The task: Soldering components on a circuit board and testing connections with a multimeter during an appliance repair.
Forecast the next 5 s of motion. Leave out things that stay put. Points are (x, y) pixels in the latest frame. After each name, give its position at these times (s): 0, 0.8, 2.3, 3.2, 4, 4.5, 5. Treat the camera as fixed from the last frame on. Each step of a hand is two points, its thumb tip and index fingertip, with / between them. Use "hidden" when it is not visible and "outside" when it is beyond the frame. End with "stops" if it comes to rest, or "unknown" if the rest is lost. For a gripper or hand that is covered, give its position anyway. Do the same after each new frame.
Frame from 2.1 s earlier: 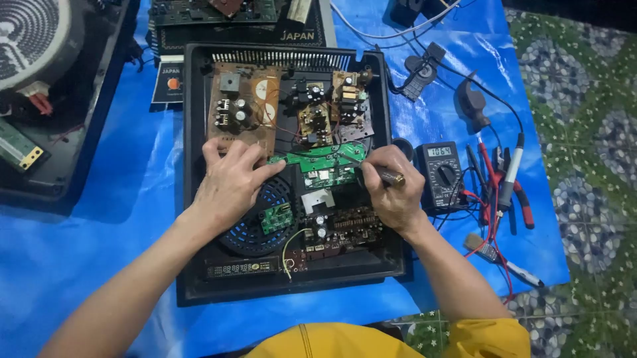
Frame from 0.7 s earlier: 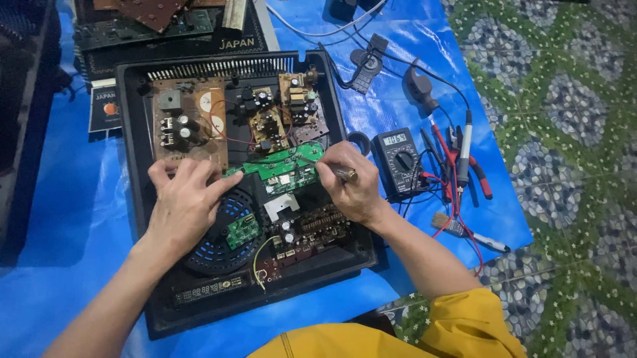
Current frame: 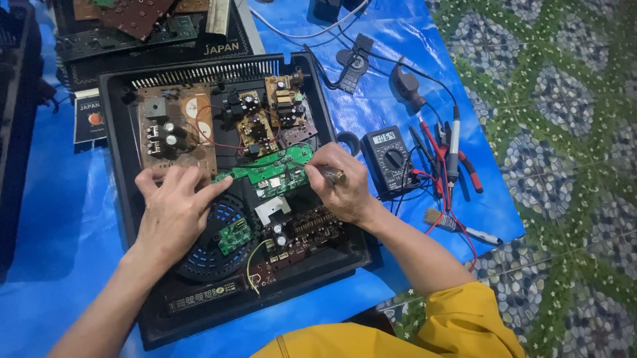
pointed metal tool with brown handle: (320, 171) (320, 167) (330, 158) (339, 150) (335, 155) (337, 155) (329, 159)
right hand: (307, 164)/(307, 171) (309, 160)/(309, 166) (318, 149)/(318, 155) (334, 138)/(332, 148) (325, 144)/(327, 151) (328, 144)/(327, 151) (319, 151)/(321, 157)

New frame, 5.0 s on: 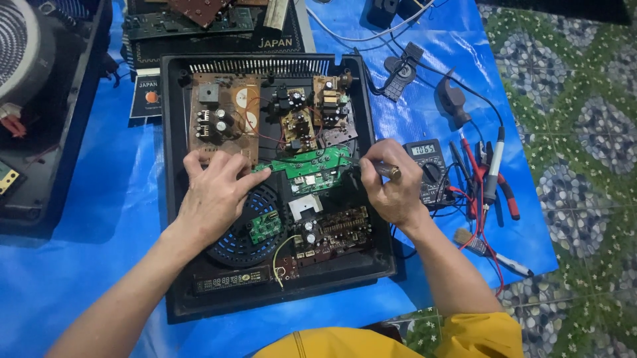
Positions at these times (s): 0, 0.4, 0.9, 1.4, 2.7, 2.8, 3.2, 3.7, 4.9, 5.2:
pointed metal tool with brown handle: (372, 165) (372, 165) (372, 164) (375, 161) (372, 160) (372, 160) (372, 160) (373, 160) (358, 166) (356, 173)
right hand: (364, 156)/(364, 162) (363, 155)/(363, 163) (361, 154)/(360, 161) (368, 150)/(365, 159) (369, 148)/(363, 155) (365, 148)/(362, 155) (366, 148)/(363, 156) (368, 150)/(363, 154) (350, 160)/(349, 162) (345, 167)/(345, 171)

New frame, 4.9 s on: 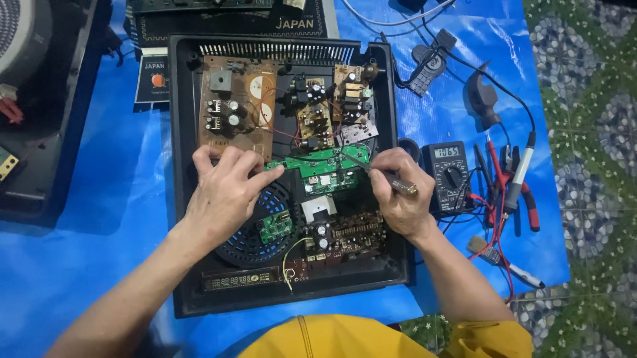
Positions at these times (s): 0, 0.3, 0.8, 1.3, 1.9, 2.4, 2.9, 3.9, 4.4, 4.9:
pointed metal tool with brown handle: (379, 173) (377, 180) (378, 179) (379, 177) (380, 176) (379, 177) (381, 177) (379, 177) (394, 173) (389, 167)
right hand: (372, 166)/(369, 167) (365, 174)/(365, 177) (368, 177)/(365, 177) (371, 172)/(368, 172) (371, 169)/(368, 171) (367, 172)/(367, 172) (372, 171)/(365, 169) (369, 171)/(364, 170) (385, 161)/(380, 159) (381, 156)/(378, 154)

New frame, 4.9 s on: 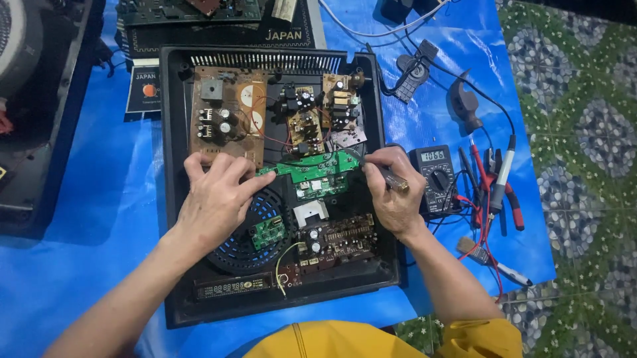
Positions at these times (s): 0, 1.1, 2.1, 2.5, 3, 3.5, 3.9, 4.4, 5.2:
pointed metal tool with brown handle: (378, 170) (371, 176) (369, 182) (369, 181) (369, 179) (368, 178) (368, 178) (364, 183) (370, 177)
right hand: (370, 160)/(367, 158) (364, 168)/(360, 169) (359, 175)/(355, 177) (362, 174)/(356, 174) (360, 173)/(356, 174) (360, 172)/(355, 172) (357, 172)/(351, 171) (354, 178)/(348, 178) (362, 166)/(358, 170)

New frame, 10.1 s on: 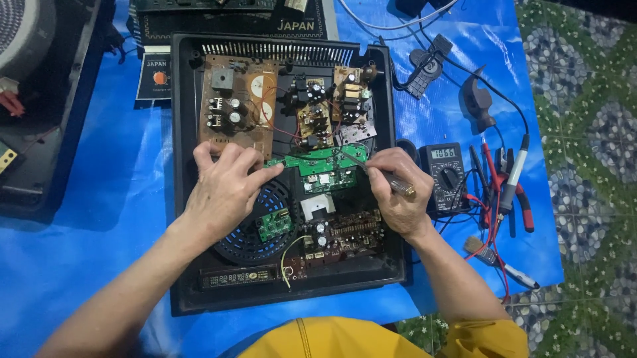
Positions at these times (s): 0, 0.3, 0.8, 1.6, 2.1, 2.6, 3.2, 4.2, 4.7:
pointed metal tool with brown handle: (377, 173) (380, 173) (383, 171) (383, 171) (378, 173) (375, 178) (374, 180) (376, 180) (405, 135)
right hand: (370, 164)/(366, 167) (371, 165)/(368, 168) (375, 159)/(370, 166) (375, 159)/(370, 167) (366, 164)/(364, 171) (364, 172)/(361, 174) (364, 173)/(360, 176) (364, 173)/(361, 174) (398, 117)/(391, 129)

